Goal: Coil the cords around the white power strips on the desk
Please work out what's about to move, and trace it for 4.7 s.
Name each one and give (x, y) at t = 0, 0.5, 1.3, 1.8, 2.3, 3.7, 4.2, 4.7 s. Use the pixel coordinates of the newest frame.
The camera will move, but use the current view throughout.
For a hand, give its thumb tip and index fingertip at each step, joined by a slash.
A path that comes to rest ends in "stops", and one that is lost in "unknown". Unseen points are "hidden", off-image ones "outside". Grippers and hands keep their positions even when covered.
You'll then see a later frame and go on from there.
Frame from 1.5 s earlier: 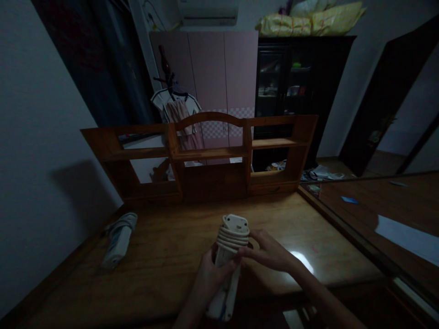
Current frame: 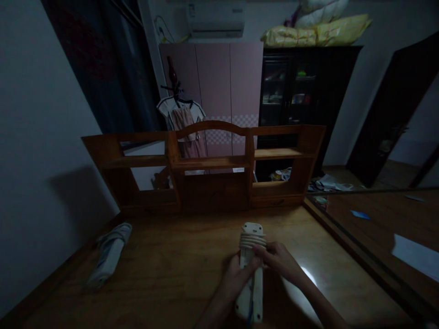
cream-white power strip with cord: (251, 270) (249, 237) (264, 233) (288, 224) (290, 216) (290, 221) stops
white power strip with blue sockets and cord: (110, 256) (110, 256) (110, 256) (110, 256) (110, 256) (110, 256) (152, 238) (181, 225)
left hand: (258, 257)/(258, 257) (254, 226)/(257, 234) (265, 226)/(262, 230) (290, 214)/(286, 225) (295, 215)/(287, 218) (218, 201)/(217, 198) unknown
right hand: (255, 247)/(260, 261) (263, 235)/(261, 235) (274, 224)/(272, 231) (300, 219)/(297, 220) (299, 218)/(299, 216) (301, 223)/(295, 222) (292, 216)/(290, 220) (236, 231)/(234, 234)

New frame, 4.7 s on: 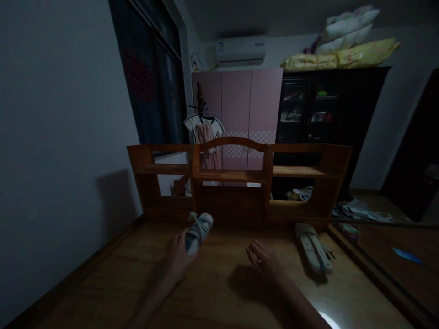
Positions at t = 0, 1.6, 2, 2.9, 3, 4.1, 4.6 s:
white power strip with blue sockets and cord: (196, 235) (248, 259) (237, 244) (237, 245) (226, 242) (262, 283) (256, 270)
left hand: (201, 251)/(197, 228) (240, 265)/(243, 238) (233, 251)/(223, 225) (236, 255)/(228, 229) (229, 245)/(220, 230) (253, 291)/(259, 263) (250, 279)/(252, 249)
right hand: (252, 250)/(250, 252) (277, 232)/(270, 229) (282, 228)/(275, 226) (276, 235)/(275, 233) (273, 235)/(272, 233) (260, 237)/(252, 242) unknown

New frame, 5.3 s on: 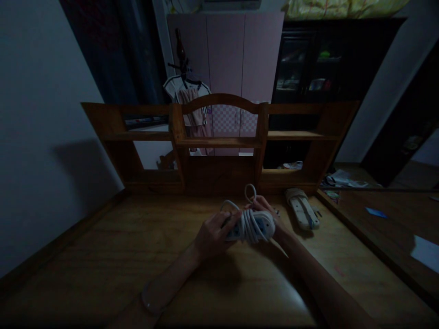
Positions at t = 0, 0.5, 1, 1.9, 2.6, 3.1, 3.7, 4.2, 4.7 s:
white power strip with blue sockets and cord: (248, 227) (244, 225) (208, 201) (254, 238) (221, 201) (244, 220) (215, 198) (241, 221) (256, 248)
left hand: (238, 238)/(240, 214) (234, 236)/(247, 218) (215, 208)/(197, 192) (241, 251)/(250, 223) (224, 217)/(212, 191) (231, 233)/(241, 211) (218, 213)/(203, 191) (234, 235)/(224, 203) (242, 257)/(241, 219)
right hand: (256, 203)/(253, 201) (275, 193)/(274, 199) (266, 197)/(264, 197) unknown

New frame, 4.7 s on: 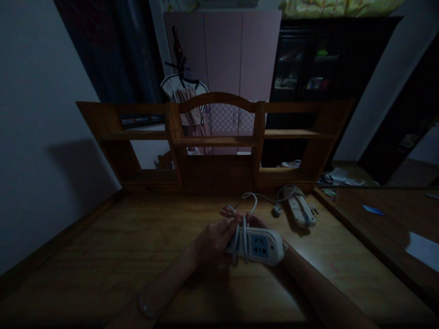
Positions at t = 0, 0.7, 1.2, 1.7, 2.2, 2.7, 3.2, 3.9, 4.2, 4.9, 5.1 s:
white power strip with blue sockets and cord: (253, 245) (230, 206) (228, 205) (248, 236) (216, 197) (209, 211) (210, 210) (210, 210) (224, 225) stops
left hand: (239, 254)/(238, 217) (225, 222)/(221, 196) (226, 222)/(218, 197) (236, 249)/(245, 221) (220, 212)/(211, 196) (210, 204)/(219, 207) (208, 202)/(219, 205) (211, 205)/(219, 207) (229, 221)/(232, 218) unknown
right hand: (243, 214)/(230, 206) (260, 196)/(256, 188) (251, 204)/(253, 198) (257, 198)/(256, 196) (267, 191)/(265, 192) (262, 194)/(260, 191) (255, 202)/(260, 193) (254, 200)/(251, 208) (260, 197)/(259, 186) (248, 207)/(246, 202) (238, 214)/(242, 218)

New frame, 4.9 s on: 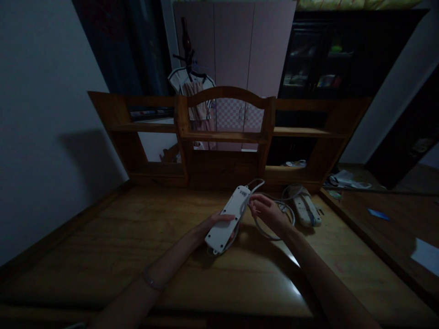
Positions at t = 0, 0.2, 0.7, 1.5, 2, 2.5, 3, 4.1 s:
white power strip with blue sockets and cord: (228, 220) (229, 221) (223, 212) (219, 209) (231, 229) (229, 239) (224, 238) (222, 221)
right hand: (254, 203)/(252, 198) (244, 210)/(247, 213) (250, 201)/(251, 210) (258, 199)/(259, 209) (253, 201)/(252, 206) (263, 197)/(264, 208) (263, 197)/(260, 202) (245, 206)/(240, 200)

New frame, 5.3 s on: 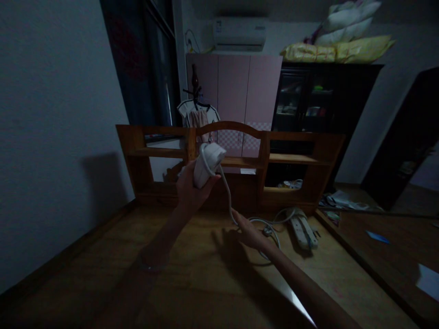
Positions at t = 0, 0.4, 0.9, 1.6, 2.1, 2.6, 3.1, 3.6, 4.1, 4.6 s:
white power strip with blue sockets and cord: (208, 165) (205, 157) (216, 187) (235, 209) (219, 186) (185, 170) (233, 192) (266, 233) (223, 183) (228, 186)
left hand: (217, 180)/(199, 166) (217, 160)/(204, 150) (224, 162)/(233, 171) (249, 193)/(253, 194) (228, 170)/(228, 171) (184, 160)/(178, 158) (240, 196)/(237, 191) (268, 249)/(274, 231) (233, 174)/(229, 171) (236, 176)/(232, 168)
right hand: (233, 230)/(230, 208) (218, 212)/(215, 183) (238, 178)/(220, 186) (272, 164)/(266, 172) (245, 183)/(243, 190) (255, 181)/(254, 185) (271, 175)/(267, 169) (271, 174)/(267, 173) (253, 184)/(252, 193) (260, 186)/(261, 192)

